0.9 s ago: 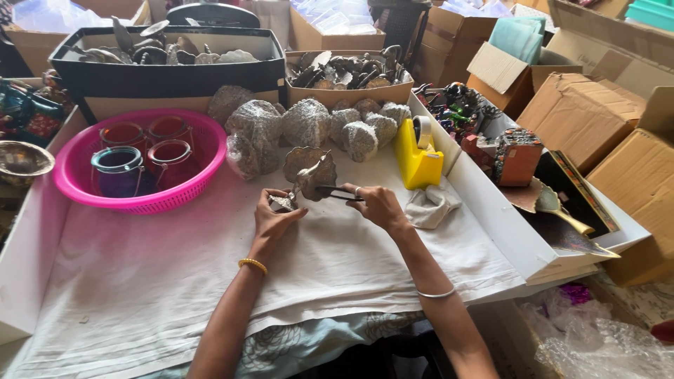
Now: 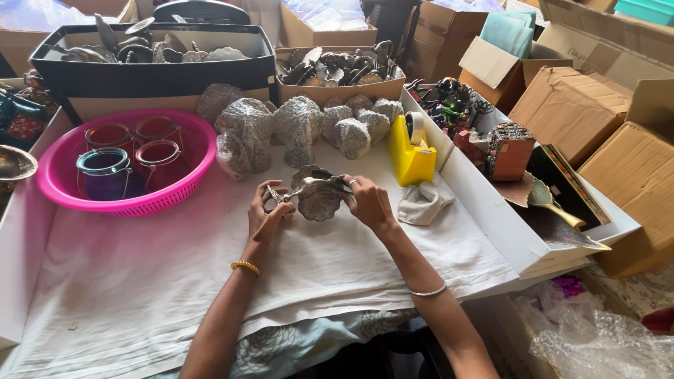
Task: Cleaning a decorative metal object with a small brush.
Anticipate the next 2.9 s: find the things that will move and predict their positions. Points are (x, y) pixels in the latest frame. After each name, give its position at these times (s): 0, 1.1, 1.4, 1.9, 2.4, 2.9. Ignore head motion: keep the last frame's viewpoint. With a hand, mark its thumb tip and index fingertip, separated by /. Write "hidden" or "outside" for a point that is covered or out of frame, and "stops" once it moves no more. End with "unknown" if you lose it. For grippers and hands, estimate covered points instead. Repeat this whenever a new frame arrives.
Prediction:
right hand: (342, 195)/(344, 178) (335, 199)/(343, 180) (333, 201)/(340, 178) (330, 201)/(336, 178) (327, 197)/(333, 170) (333, 192)/(343, 178)

